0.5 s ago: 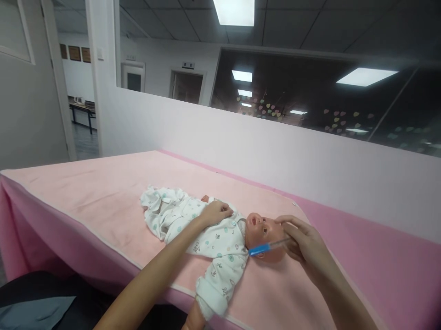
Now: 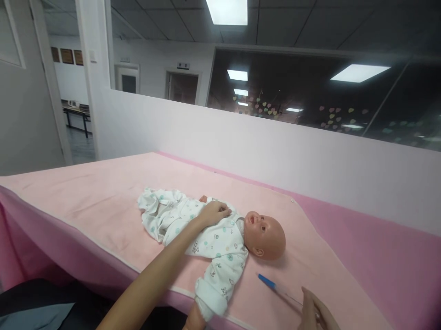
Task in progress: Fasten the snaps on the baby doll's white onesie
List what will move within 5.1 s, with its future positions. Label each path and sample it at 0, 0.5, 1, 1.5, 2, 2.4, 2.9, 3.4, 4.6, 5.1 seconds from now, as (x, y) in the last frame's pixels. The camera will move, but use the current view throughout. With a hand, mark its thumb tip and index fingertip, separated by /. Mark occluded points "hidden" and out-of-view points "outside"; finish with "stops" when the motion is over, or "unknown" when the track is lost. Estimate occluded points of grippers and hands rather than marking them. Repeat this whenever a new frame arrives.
clear thermometer with blue end: (267, 264) (267, 280) (271, 284) stops
left hand: (230, 210)/(226, 217) (231, 211)/(226, 216) (222, 216)/(223, 220) (227, 207)/(221, 212) (232, 201)/(222, 209) (232, 200)/(223, 205) (232, 200)/(223, 205) (226, 214)/(223, 218) (232, 224)/(232, 224) (232, 222)/(233, 223)

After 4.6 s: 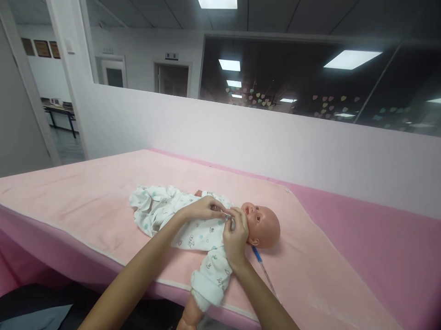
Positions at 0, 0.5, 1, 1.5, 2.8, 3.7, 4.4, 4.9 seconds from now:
left hand: (227, 216)/(228, 216) (227, 214)/(228, 215) (228, 211)/(228, 211) (227, 214)/(227, 213) (225, 213)/(228, 214) (204, 218)/(204, 216) (206, 212)/(206, 212) (204, 214)/(205, 212)
right hand: (232, 218)/(225, 211) (230, 216)/(224, 212) (229, 215)/(224, 213) (230, 217)/(223, 214) (227, 219)/(217, 218) (208, 214)/(207, 215) stops

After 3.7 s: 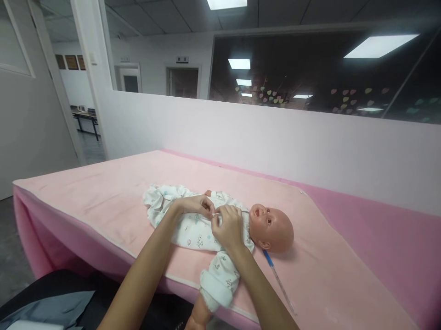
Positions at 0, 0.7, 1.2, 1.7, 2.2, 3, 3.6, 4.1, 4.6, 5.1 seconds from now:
left hand: (212, 218)/(213, 216) (214, 212)/(215, 212) (212, 213)/(214, 212) (213, 213)/(213, 212) (213, 218)/(214, 213) (200, 214)/(202, 215) (195, 215)/(195, 216) (196, 212)/(195, 213) (196, 218)/(197, 218) (198, 220)/(200, 217)

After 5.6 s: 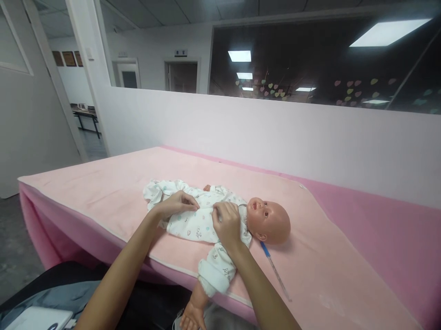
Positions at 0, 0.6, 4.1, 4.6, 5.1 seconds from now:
left hand: (196, 209)/(199, 209) (195, 213)/(193, 211) (235, 208)/(232, 209) (232, 209)/(235, 208) (231, 189)/(229, 197)

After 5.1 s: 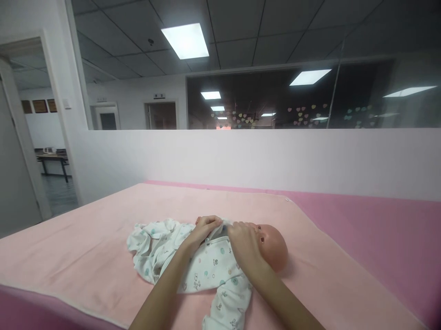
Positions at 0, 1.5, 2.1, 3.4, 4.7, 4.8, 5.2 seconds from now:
left hand: (223, 219)/(222, 228) (234, 231)/(233, 227) (233, 233)/(232, 227) (224, 221)/(224, 225) (229, 229)/(229, 232) (229, 230)/(229, 232) (227, 232)/(231, 232)
right hand: (241, 236)/(233, 238) (266, 221)/(261, 220) (266, 220)/(264, 227) (229, 237)/(223, 236) unknown

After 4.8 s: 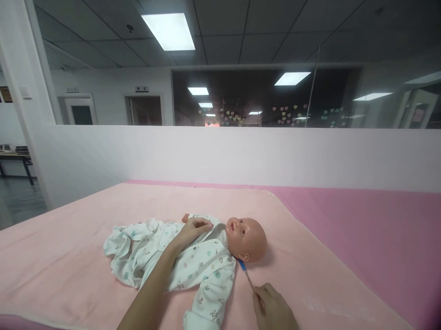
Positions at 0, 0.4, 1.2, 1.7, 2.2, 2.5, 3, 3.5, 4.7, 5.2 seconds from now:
clear thermometer with blue end: (249, 280) hidden hidden hidden (251, 267) stops
left hand: (213, 226)/(213, 228) (211, 228)/(215, 228) (210, 227)/(214, 227) (211, 234)/(214, 233) (212, 234)/(213, 236) (210, 244)/(213, 238) (212, 236)/(213, 237) (211, 237)/(213, 238) (210, 236)/(212, 237) (188, 247)/(190, 245)
right hand: (262, 291)/(254, 298) (224, 250)/(217, 250) (215, 248)/(211, 244) (215, 239)/(209, 238) (213, 240)/(210, 241) (213, 240)/(210, 241) (214, 240)/(209, 241) (214, 240)/(208, 237) (214, 240)/(210, 238) (189, 256)/(186, 250)

